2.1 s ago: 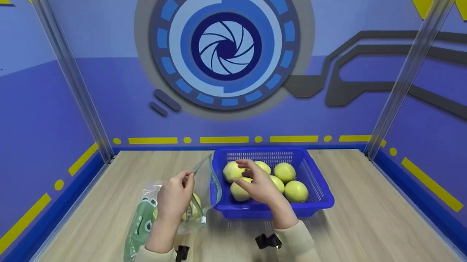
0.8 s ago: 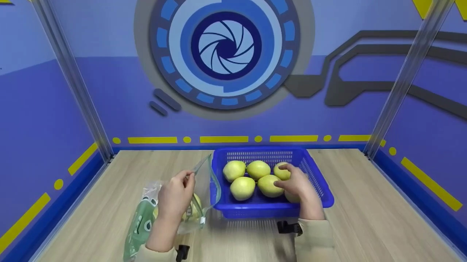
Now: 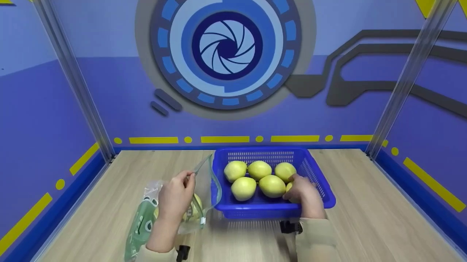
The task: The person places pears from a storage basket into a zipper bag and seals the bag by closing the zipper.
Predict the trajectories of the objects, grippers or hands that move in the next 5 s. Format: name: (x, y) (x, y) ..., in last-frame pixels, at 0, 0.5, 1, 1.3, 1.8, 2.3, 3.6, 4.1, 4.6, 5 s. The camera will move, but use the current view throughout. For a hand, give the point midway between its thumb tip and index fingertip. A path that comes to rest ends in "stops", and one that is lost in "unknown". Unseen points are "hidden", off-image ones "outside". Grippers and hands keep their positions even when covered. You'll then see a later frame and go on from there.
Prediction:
yellow pear: (293, 191) (292, 191) (292, 189) (292, 186) (290, 182) (286, 176) (264, 171) (250, 172) (233, 177) (222, 180)
right hand: (290, 191) (292, 193) (293, 190) (292, 187) (291, 183) (287, 179) (264, 173) (249, 175) (231, 180) (221, 182)

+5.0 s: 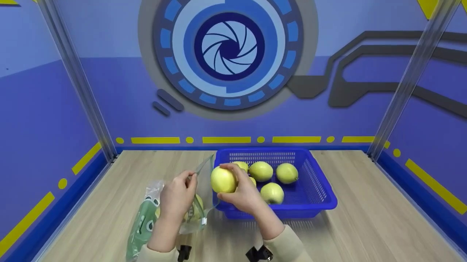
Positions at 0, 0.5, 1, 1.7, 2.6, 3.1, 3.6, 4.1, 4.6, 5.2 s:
yellow pear: (223, 180) (215, 182) (209, 187) (190, 221) stops
right hand: (222, 183) (214, 185) (210, 188) (213, 187) (219, 182) (229, 177) (244, 174) (259, 174) (270, 179) (273, 187)

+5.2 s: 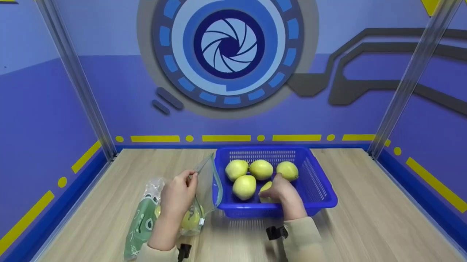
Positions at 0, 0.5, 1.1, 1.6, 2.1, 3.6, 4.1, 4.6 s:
yellow pear: (269, 192) (268, 191) (267, 188) (265, 184) (262, 179) (238, 176) (230, 178) (221, 181)
right hand: (273, 186) (271, 192) (269, 189) (267, 183) (262, 178) (238, 176) (231, 177) (222, 179)

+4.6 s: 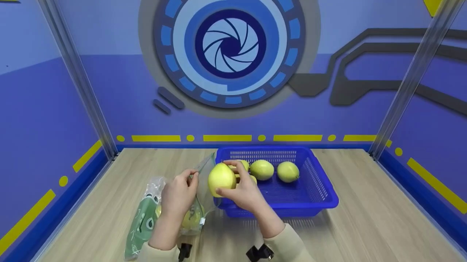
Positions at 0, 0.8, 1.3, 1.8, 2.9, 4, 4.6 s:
yellow pear: (222, 180) (211, 185) (203, 190) stops
right hand: (223, 178) (213, 183) (213, 184) (213, 184) (218, 180) (238, 169) (251, 159)

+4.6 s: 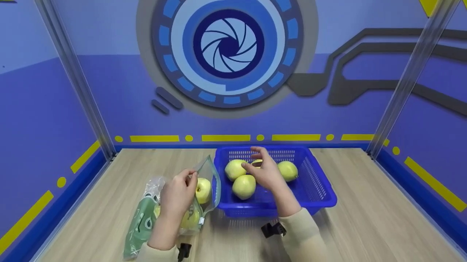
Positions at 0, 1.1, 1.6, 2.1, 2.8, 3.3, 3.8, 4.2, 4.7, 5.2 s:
yellow pear: (287, 172) (287, 172) (287, 172) (287, 172) (287, 171) (286, 169) (284, 164) (277, 158) (267, 154) (257, 156)
right hand: (249, 158) (269, 152) (281, 151) (284, 162) (283, 170) (282, 168) (281, 162) (273, 155) (265, 152) (256, 153)

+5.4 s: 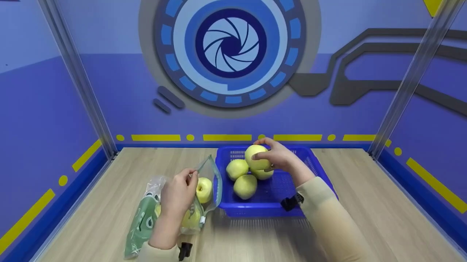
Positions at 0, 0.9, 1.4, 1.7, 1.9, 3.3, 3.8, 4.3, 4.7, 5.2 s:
clear zipper bag with green print: (186, 210) (186, 210) (185, 210) (185, 210) (185, 210) (185, 208) (185, 207) (182, 205) (173, 186) (154, 176)
yellow pear: (190, 219) (190, 219) (190, 219) (190, 219) (190, 219) (190, 219) (190, 219) (185, 221) (183, 213) (168, 229)
yellow pear: (203, 189) (203, 189) (203, 189) (203, 189) (203, 189) (203, 189) (203, 189) (200, 186) (187, 175) (161, 178)
yellow pear: (257, 157) (236, 170) (224, 177) (216, 181) (212, 182) (202, 198) (202, 198) (195, 198) (181, 188) (146, 194)
left hand: (200, 176) (199, 175) (198, 175) (198, 175) (197, 175) (194, 174) (195, 174) (184, 171) (159, 149) (109, 122)
right hand: (255, 154) (236, 167) (223, 173) (215, 176) (212, 178) (223, 179) (222, 190) (219, 185) (205, 159) (188, 130)

